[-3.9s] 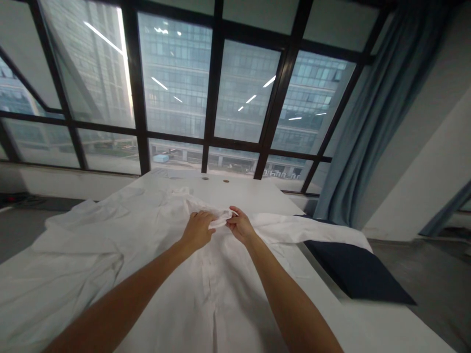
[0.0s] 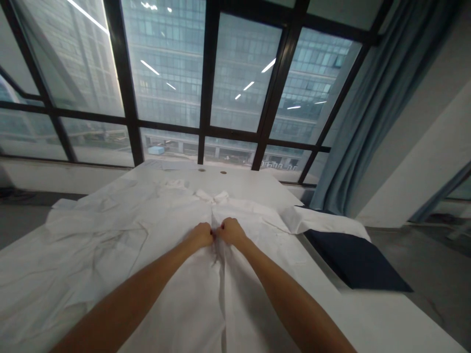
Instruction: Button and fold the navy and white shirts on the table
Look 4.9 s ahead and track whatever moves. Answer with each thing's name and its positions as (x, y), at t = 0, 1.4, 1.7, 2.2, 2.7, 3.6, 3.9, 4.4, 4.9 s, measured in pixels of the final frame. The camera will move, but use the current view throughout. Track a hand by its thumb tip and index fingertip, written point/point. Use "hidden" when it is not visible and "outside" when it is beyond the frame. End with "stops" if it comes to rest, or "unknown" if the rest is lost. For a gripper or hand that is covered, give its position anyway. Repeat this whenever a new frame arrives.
left hand: (213, 237)/(211, 238) (216, 231)/(214, 238) (214, 231)/(213, 234) (212, 265)/(212, 270) (219, 266)/(211, 273) (218, 264)/(213, 274) (220, 262)/(213, 274) (222, 261)/(214, 273) (216, 262)/(216, 269)
right hand: (220, 230)/(222, 231) (218, 233)/(218, 237) (218, 234)/(217, 239) (221, 268)/(226, 277) (225, 267)/(226, 275) (220, 265)/(222, 272) (219, 267)/(220, 271) (219, 268)/(220, 271) (222, 266)/(220, 275)

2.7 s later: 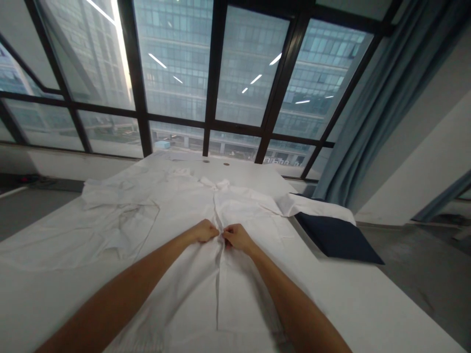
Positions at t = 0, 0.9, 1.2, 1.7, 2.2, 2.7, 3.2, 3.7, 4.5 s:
left hand: (219, 233)/(212, 237) (218, 232)/(214, 239) (220, 230)/(213, 238) (221, 229)/(215, 237) (216, 231)/(216, 237) (215, 233)/(214, 235) (216, 232)/(215, 235) (219, 290)/(221, 251) (216, 284)/(210, 293)
right hand: (224, 235)/(224, 240) (219, 232)/(221, 236) (218, 234)/(219, 237) (218, 234)/(219, 237) (221, 233)/(219, 240) (220, 236)/(219, 241) (222, 233)/(223, 240) (230, 279)/(223, 236) (235, 263)/(234, 264)

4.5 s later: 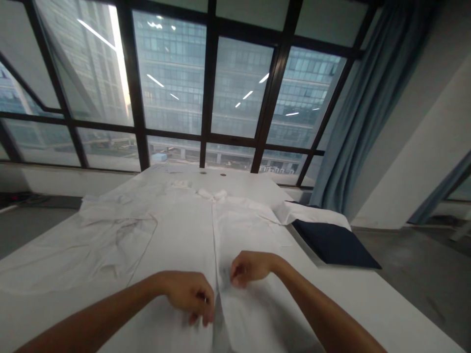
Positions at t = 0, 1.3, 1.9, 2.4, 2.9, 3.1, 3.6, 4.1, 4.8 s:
white button-up shirt: (216, 250) (214, 234) (213, 232) (212, 229) (211, 228) (209, 227) hidden hidden (218, 251)
left hand: (216, 297)/(211, 307) (200, 247)/(205, 233) stops
right hand: (235, 274)/(234, 276) (228, 191)/(228, 191) (226, 190)/(226, 193) (228, 191)/(226, 194) (222, 189)/(224, 188) (223, 190)/(224, 187) (225, 212)/(227, 213) (239, 224)/(239, 225) (268, 219)/(253, 246)

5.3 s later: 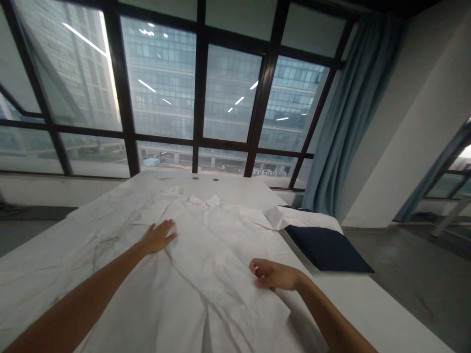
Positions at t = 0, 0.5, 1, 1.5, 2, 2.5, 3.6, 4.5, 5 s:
white button-up shirt: (209, 267) (208, 264) (208, 262) (209, 259) (186, 277) (187, 278) (219, 256) (222, 258) (211, 258)
left hand: (175, 234)/(175, 224) (174, 205)/(169, 206) (181, 206)/(177, 200) (183, 215)/(185, 215) (146, 257)/(160, 272) (118, 343)/(151, 289) (227, 200)/(227, 196) (230, 197)/(230, 196) (210, 232)/(210, 222)

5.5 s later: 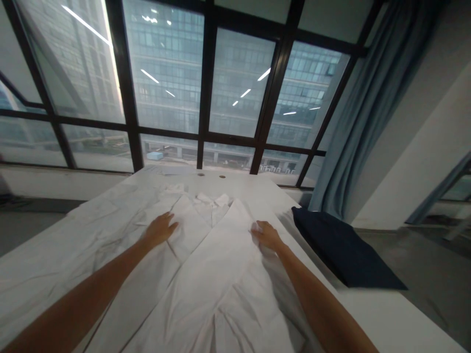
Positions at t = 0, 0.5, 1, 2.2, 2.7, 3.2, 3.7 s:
white button-up shirt: (213, 270) (214, 264) (214, 256) (211, 264) (233, 275) (234, 269) (223, 275)
left hand: (176, 224)/(175, 216) (175, 200)/(173, 201) (190, 219)/(191, 212) (138, 286)/(138, 279) (198, 284)/(194, 281) (221, 291)/(219, 279) (205, 284)/(213, 271)
right hand: (254, 229)/(256, 222) (252, 207)/(252, 210) (236, 216)/(237, 211) (274, 257)/(273, 251) unknown

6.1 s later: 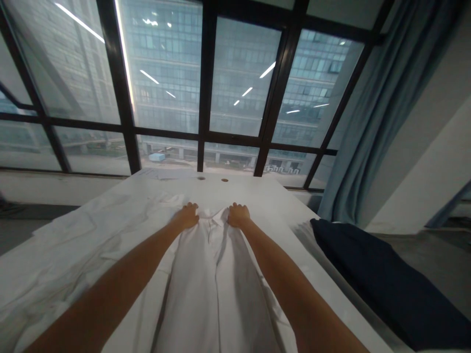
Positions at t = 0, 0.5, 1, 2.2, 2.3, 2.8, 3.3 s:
white button-up shirt: (217, 292) (217, 291) (212, 292) (222, 300) (222, 304) outside (214, 328)
left hand: (198, 217)/(197, 210) (198, 214)/(196, 216) (195, 212)/(194, 209) (219, 283)/(218, 268) (218, 283)/(217, 264) (216, 255)/(215, 242) outside
right hand: (230, 217)/(231, 212) (223, 214)/(222, 209) (205, 225)/(210, 220) (232, 216)/(231, 213) (232, 218)/(231, 214) (227, 276)/(233, 281) outside

